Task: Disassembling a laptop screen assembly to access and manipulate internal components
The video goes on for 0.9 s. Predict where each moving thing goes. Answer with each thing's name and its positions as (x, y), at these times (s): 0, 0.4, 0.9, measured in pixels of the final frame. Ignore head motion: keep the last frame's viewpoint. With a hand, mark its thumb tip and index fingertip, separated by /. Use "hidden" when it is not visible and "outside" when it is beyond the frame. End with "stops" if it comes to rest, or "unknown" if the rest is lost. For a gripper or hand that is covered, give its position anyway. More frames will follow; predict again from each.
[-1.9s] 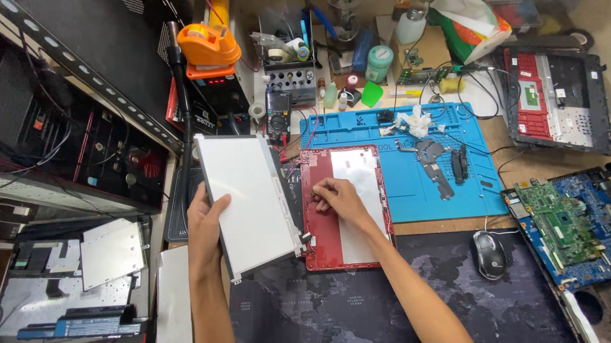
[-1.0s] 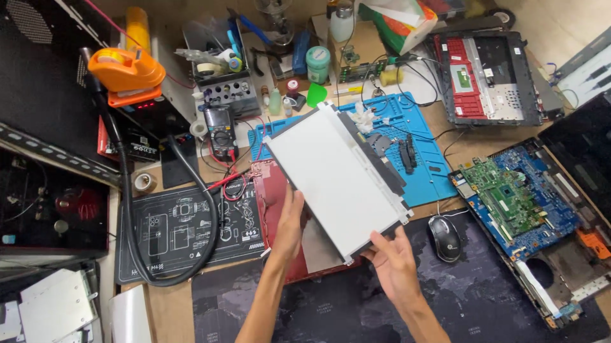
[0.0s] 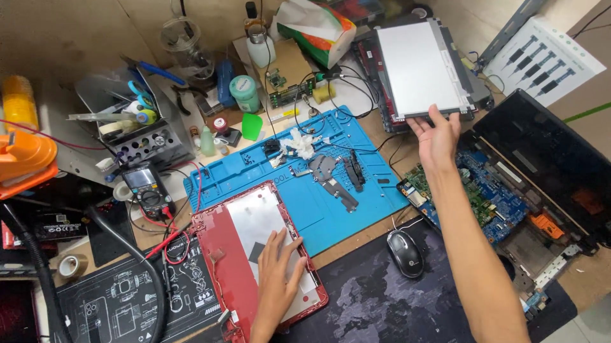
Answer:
white-backed LCD panel: (423, 70) (413, 74) (414, 79)
right hand: (431, 108)/(445, 95) (430, 98)/(427, 101) (436, 111)/(467, 108)

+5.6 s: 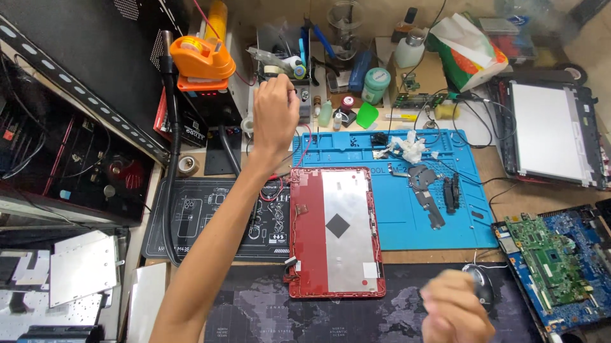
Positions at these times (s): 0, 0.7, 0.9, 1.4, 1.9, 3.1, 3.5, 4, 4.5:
red laptop lid with silver foil: (335, 232) (335, 232) (335, 232) (335, 232) (329, 244) (325, 257) stops
metal tweezers: hidden (358, 226) (369, 223) (378, 230) (380, 249) (358, 184) (352, 185) (348, 182) (347, 184)
left hand: (289, 91)/(292, 97) (322, 230)/(324, 230) (326, 233)/(334, 237) (307, 222)/(305, 211) (302, 214)/(307, 209) (304, 216)/(306, 211) (301, 200)/(303, 194) (301, 190)/(299, 188) (308, 187)/(308, 186)
right hand: (439, 320)/(431, 304) (355, 232)/(342, 220) (369, 223)/(355, 224) (378, 230)/(367, 231) (381, 246)/(368, 251) (348, 188)/(360, 177) (342, 187)/(347, 179) stops

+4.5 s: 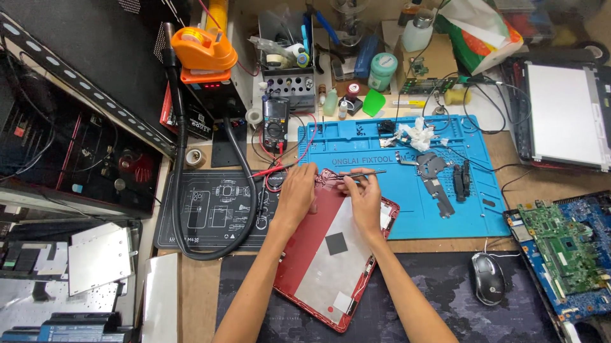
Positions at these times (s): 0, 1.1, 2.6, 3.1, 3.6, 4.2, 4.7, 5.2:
left hand: (314, 178)/(314, 178) (315, 186)/(319, 180) (316, 184)/(321, 185) (318, 183)/(322, 182) (320, 181)/(324, 182) (323, 180)/(332, 179) (325, 179)/(332, 172) (317, 188)/(324, 178)

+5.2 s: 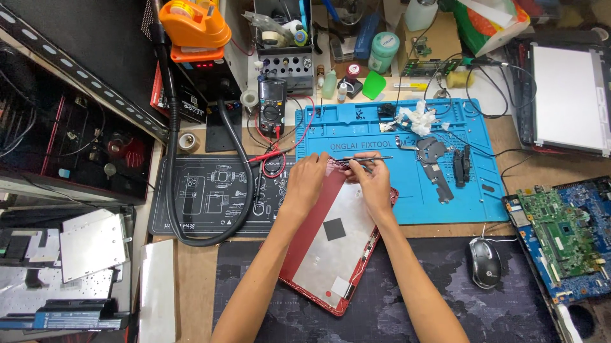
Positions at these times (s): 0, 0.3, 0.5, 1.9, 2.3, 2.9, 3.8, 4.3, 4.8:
red laptop lid with silver foil: (333, 233) (332, 233) (332, 233) (332, 234) (332, 234) (333, 233) (332, 233) (349, 234) (361, 239)
metal tweezers: (364, 160) (364, 159) (365, 159) (362, 159) (357, 162) (365, 159) (406, 209) (412, 176) (354, 173)
left hand: (316, 173)/(323, 163) (314, 170)/(323, 163) (314, 170)/(322, 165) (319, 167)/(321, 170) (323, 162)/(325, 165) (320, 158)/(321, 157) (317, 172)/(320, 168) (305, 182)/(308, 178) (295, 196)/(297, 194)
right hand: (352, 162)/(356, 155) (353, 161)/(357, 156) (353, 160)/(357, 153) (350, 163)/(353, 156) (346, 165)/(348, 160) (353, 160)/(356, 155) (392, 205)/(401, 203) (396, 172)/(404, 170) (340, 174)/(340, 169)

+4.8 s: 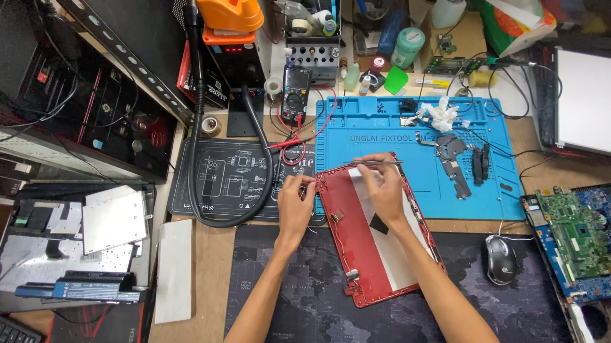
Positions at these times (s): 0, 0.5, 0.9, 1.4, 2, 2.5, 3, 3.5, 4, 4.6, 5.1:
metal tweezers: (373, 163) (351, 164) (351, 166) (350, 168) (352, 168) (353, 167) (355, 167) (366, 162) (387, 157) (430, 200) (378, 158)
left hand: (311, 184)/(314, 182) (309, 170)/(313, 170) (311, 170)/(316, 170) (313, 170)/(318, 170) (316, 172)/(320, 172) (318, 172)/(323, 172) (316, 171)/(321, 171) (311, 167)/(322, 166) (340, 173)/(336, 167) (342, 170)/(338, 168) (344, 166)/(343, 166)
right hand: (359, 164)/(359, 159) (348, 167)/(349, 160) (344, 169)/(343, 165) (341, 170)/(341, 166) (344, 170)/(344, 167) (343, 169)/(344, 166) (345, 170)/(345, 167) (357, 165)/(360, 161) (374, 160)/(377, 154) (428, 217)/(420, 210) (369, 162)/(371, 156)

